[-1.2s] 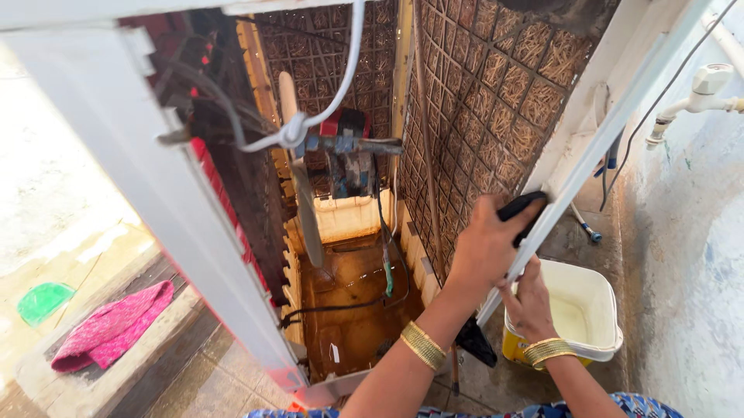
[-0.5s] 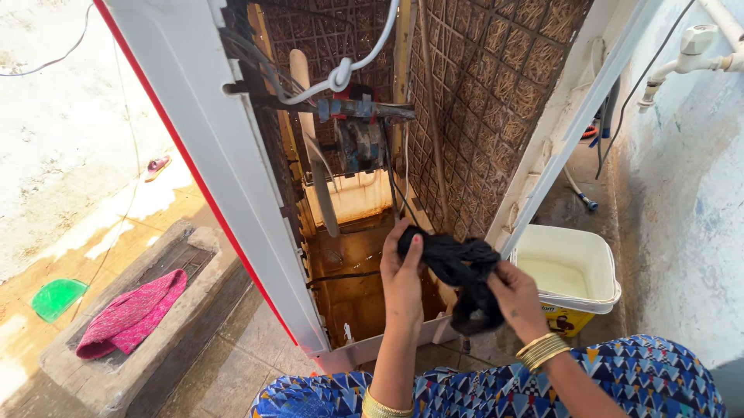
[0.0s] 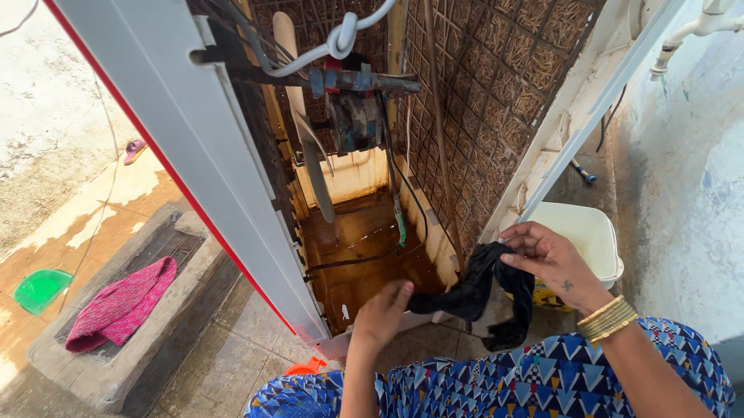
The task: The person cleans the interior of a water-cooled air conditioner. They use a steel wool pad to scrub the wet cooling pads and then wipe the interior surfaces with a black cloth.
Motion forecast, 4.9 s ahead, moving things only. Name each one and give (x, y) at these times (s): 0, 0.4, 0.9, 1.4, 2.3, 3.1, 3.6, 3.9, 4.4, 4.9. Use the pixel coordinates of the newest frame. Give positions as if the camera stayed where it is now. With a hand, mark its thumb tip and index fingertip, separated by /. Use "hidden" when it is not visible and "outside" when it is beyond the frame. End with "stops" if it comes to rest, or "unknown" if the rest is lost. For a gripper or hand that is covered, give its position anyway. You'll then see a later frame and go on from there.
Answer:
black cloth: (482, 282) (495, 271) (528, 196) (542, 149) (549, 146) (564, 114) (549, 120) (541, 119) (526, 181) (535, 156)
left hand: (408, 285)/(406, 279) (473, 278)/(469, 273) (542, 135)/(538, 116) (549, 154)/(566, 108) (540, 150)/(554, 115) (562, 123)/(568, 91) (549, 133)/(536, 109) (548, 133)/(541, 99) (532, 154)/(559, 123) (527, 163)/(538, 126)
right hand: (503, 258)/(500, 239) (506, 235)/(512, 219) (521, 219)/(557, 186) (508, 219)/(555, 188) (504, 214)/(556, 190) (497, 217)/(549, 191) (494, 222)/(543, 205) (492, 216)/(546, 196) (509, 224)/(547, 192) (505, 233)/(538, 193)

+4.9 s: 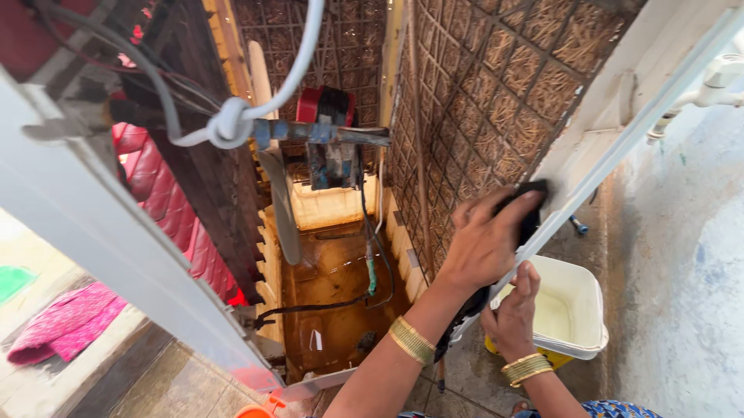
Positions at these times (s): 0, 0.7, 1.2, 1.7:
left hand: (514, 232)/(528, 195) (533, 223)/(547, 180) (537, 216)/(552, 179) (520, 213)/(525, 185)

